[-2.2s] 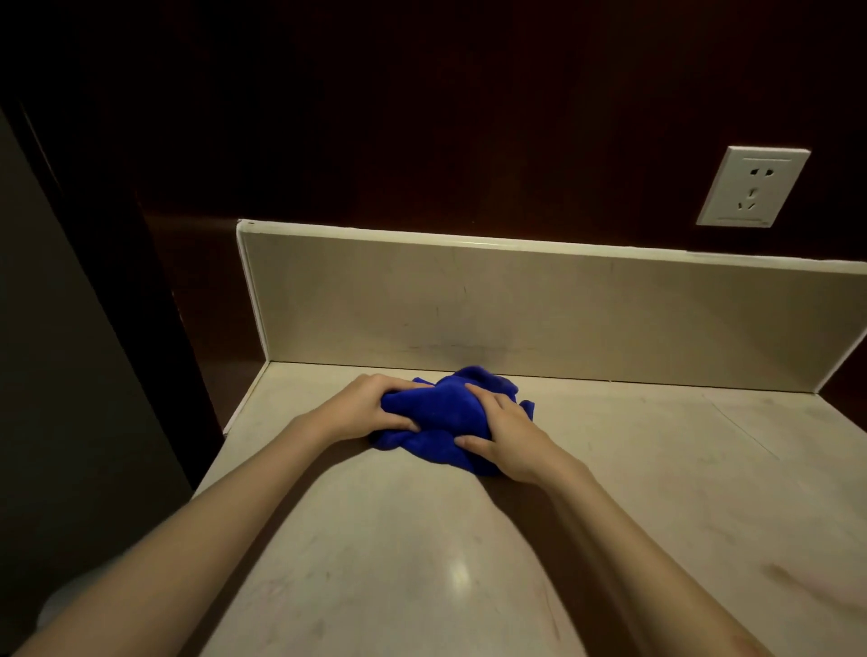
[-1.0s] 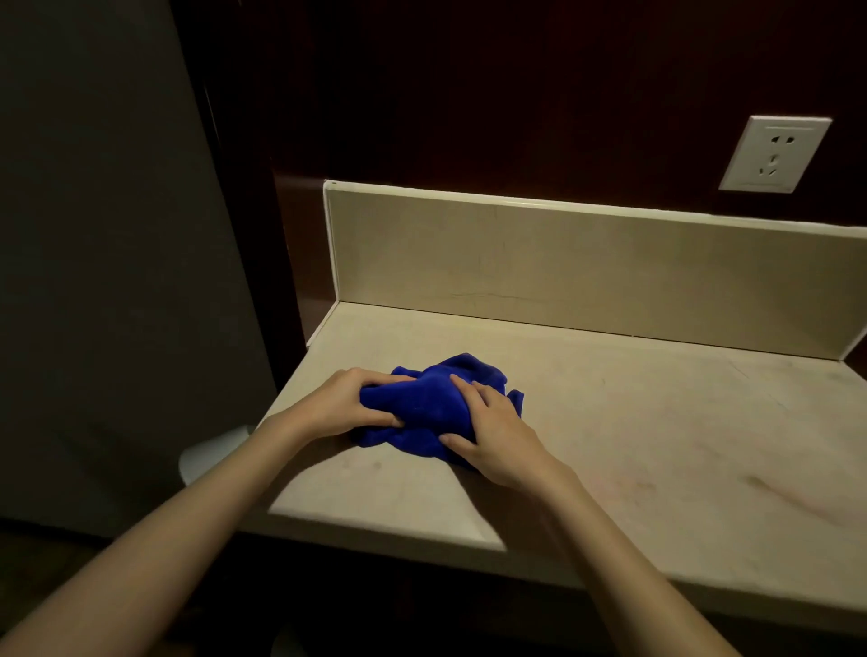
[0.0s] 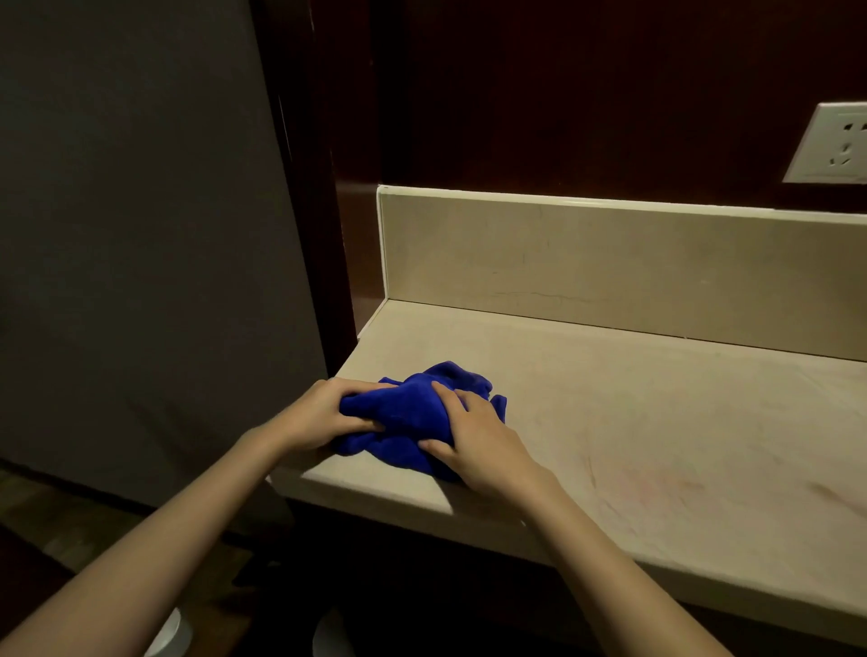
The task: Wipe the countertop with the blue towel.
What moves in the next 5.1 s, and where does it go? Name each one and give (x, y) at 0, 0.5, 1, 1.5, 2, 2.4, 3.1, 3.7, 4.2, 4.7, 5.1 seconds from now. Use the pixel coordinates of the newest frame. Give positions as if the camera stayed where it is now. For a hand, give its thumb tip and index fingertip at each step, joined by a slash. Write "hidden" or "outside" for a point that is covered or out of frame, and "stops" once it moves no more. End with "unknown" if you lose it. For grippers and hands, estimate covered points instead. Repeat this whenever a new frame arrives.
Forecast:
blue towel: (413, 417) (430, 336) (435, 316) (428, 334) (378, 422) (356, 465) outside outside outside outside outside
left hand: (377, 427)/(399, 389) (404, 338)/(417, 317) (411, 314)/(420, 298) (405, 342)/(413, 317) (355, 452)/(364, 397) (327, 504)/(345, 435) outside outside outside outside outside
right hand: (418, 433)/(431, 372) (431, 343)/(446, 305) (435, 319)/(450, 288) (431, 352)/(442, 312) (384, 449)/(395, 383) (365, 502)/(376, 422) outside outside outside outside outside

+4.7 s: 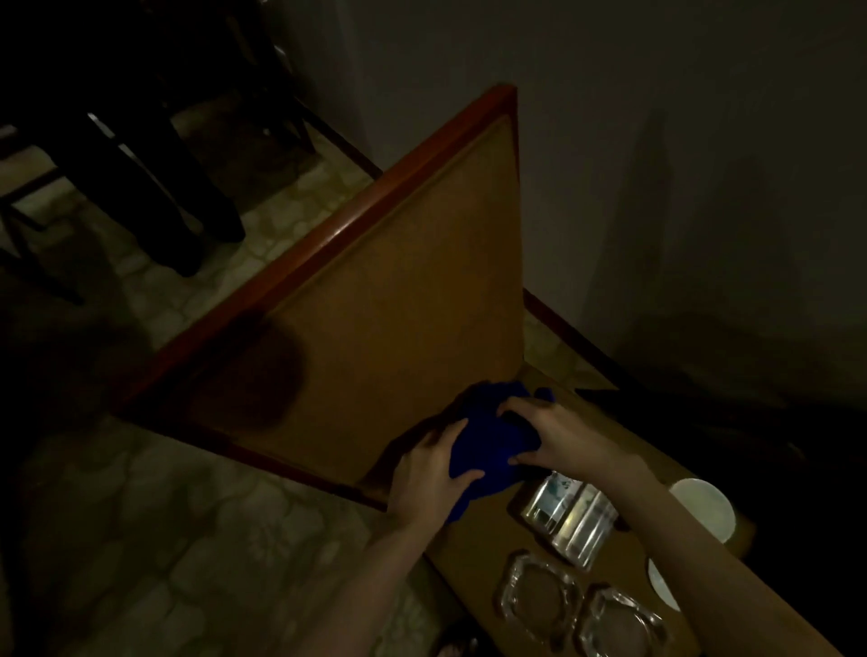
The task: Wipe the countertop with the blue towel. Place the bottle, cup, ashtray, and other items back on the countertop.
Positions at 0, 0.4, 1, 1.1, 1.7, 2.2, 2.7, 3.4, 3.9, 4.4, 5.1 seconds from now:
blue towel: (490, 440) (488, 454) (504, 451) (510, 461) stops
water bottle with white calligraphy label: (553, 499) (553, 499) (553, 499) (553, 499) (565, 484) (591, 470) outside hidden hidden hidden hidden
water bottle with orange-marked label: (587, 522) (587, 522) (587, 522) (587, 522) (590, 511) (643, 497) hidden hidden hidden hidden hidden
left hand: (483, 461)/(460, 405) (490, 478)/(471, 434) (576, 466)/(547, 438) (590, 469)/(561, 440) (575, 496)/(560, 477) (602, 479)/(570, 434) outside unknown
right hand: (506, 455)/(493, 409) (508, 471)/(495, 431) (589, 462)/(601, 460) (599, 467)/(606, 478) (579, 509)/(607, 518) (626, 497)/(637, 490) outside unknown

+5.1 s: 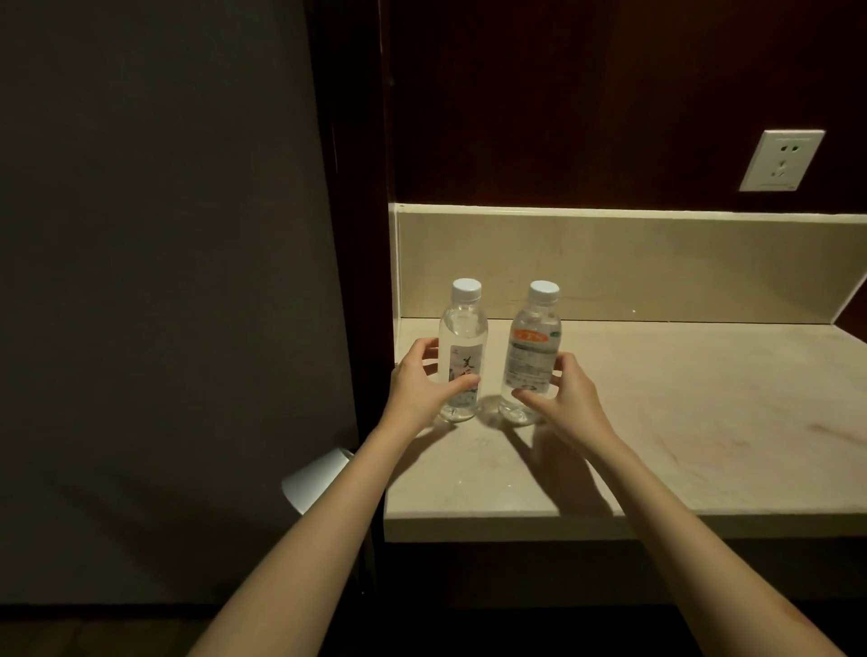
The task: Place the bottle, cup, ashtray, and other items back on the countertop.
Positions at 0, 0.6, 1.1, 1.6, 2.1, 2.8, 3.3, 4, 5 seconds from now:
white mug: outside outside outside outside outside outside outside (53, 640) (601, 512)
white mug lid: outside outside outside outside outside outside outside outside (711, 565)
left hand: (476, 376)/(443, 340) (413, 474)/(410, 432) outside/(196, 606) outside outside outside outside (27, 639)/outside (553, 481)/(546, 497)
right hand: (515, 393)/(540, 363) (507, 473)/(510, 429) outside/(299, 592) outside outside outside outside outside/(172, 651) (717, 540)/(705, 515)

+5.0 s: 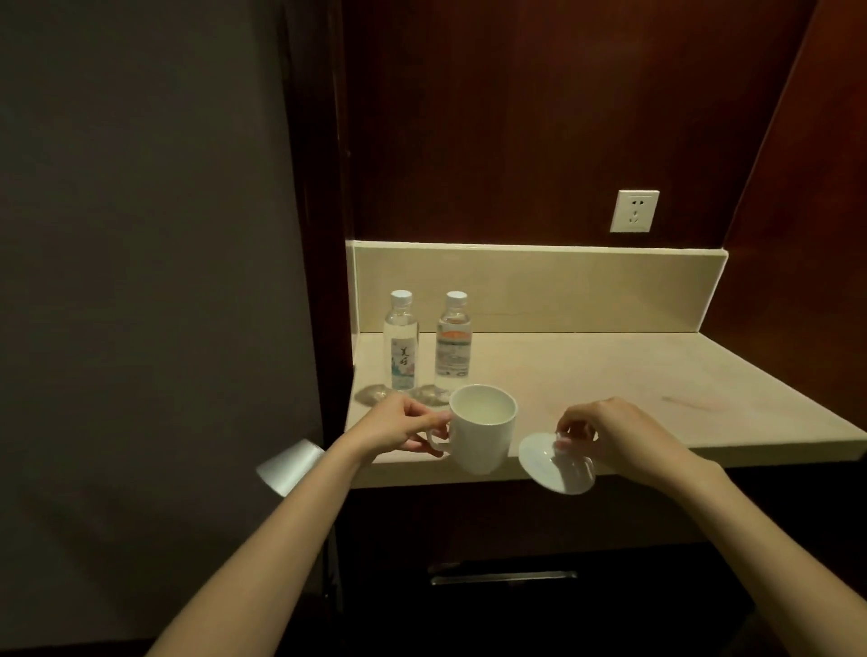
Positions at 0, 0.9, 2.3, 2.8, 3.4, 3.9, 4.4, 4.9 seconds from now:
white mug: (481, 427) (487, 385) stops
white mug lid: (555, 462) (559, 419) hidden hidden hidden hidden hidden hidden
left hand: (452, 412)/(452, 428) (463, 374)/(462, 386) (169, 614)/(167, 591) outside outside outside outside outside
right hand: (555, 441)/(553, 432) (556, 397)/(558, 394) (263, 594)/(271, 571) outside outside outside outside outside

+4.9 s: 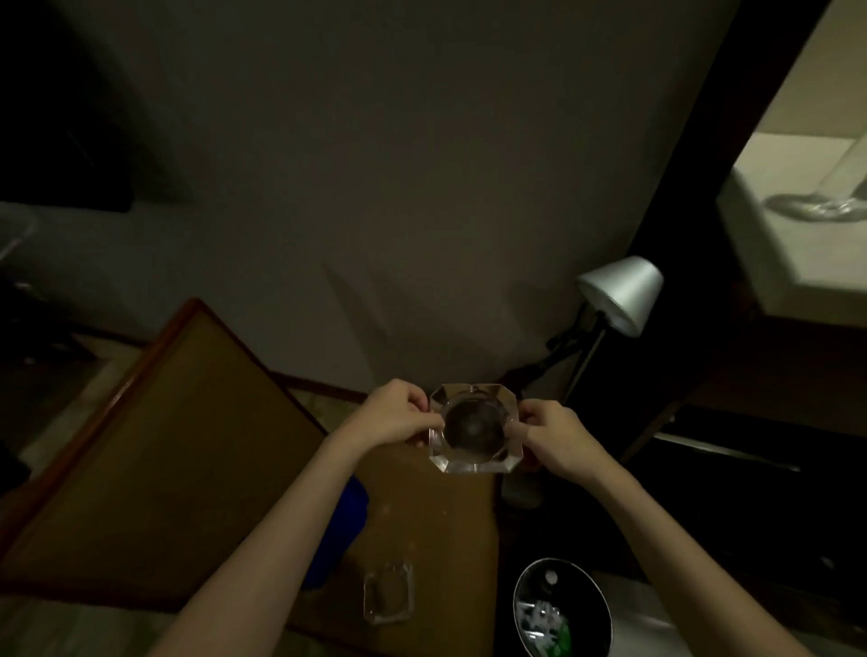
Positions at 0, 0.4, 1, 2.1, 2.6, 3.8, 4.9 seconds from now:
square glass ashtray: (474, 427) (539, 380) outside (852, 242) (865, 237) hidden hidden
left hand: (445, 419)/(432, 424) (502, 365)/(480, 366) (822, 338)/(806, 344) (810, 230)/(776, 242) (843, 217)/(805, 229) (394, 485)/(386, 453) (370, 585)/(358, 578)
right hand: (505, 419)/(505, 427) (584, 382)/(594, 398) outside outside outside (477, 472)/(482, 438) (409, 570)/(419, 565)

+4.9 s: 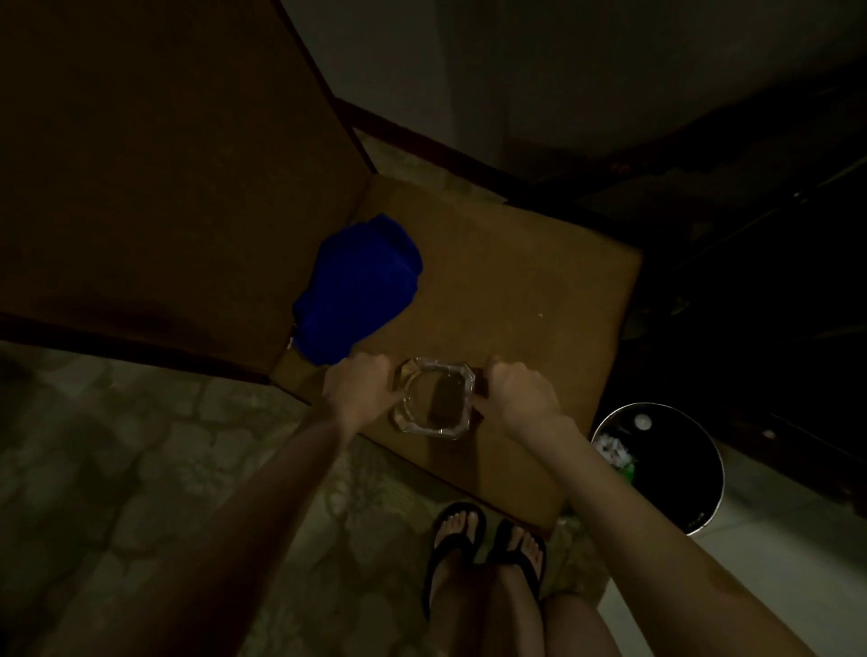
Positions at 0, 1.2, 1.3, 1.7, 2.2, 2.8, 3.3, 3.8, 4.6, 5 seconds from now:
square glass ashtray: (435, 398) (684, 53) hidden hidden hidden hidden hidden hidden hidden hidden
left hand: (407, 388)/(391, 374) (548, 37)/(488, 49) unknown
right hand: (472, 386)/(488, 382) outside unknown

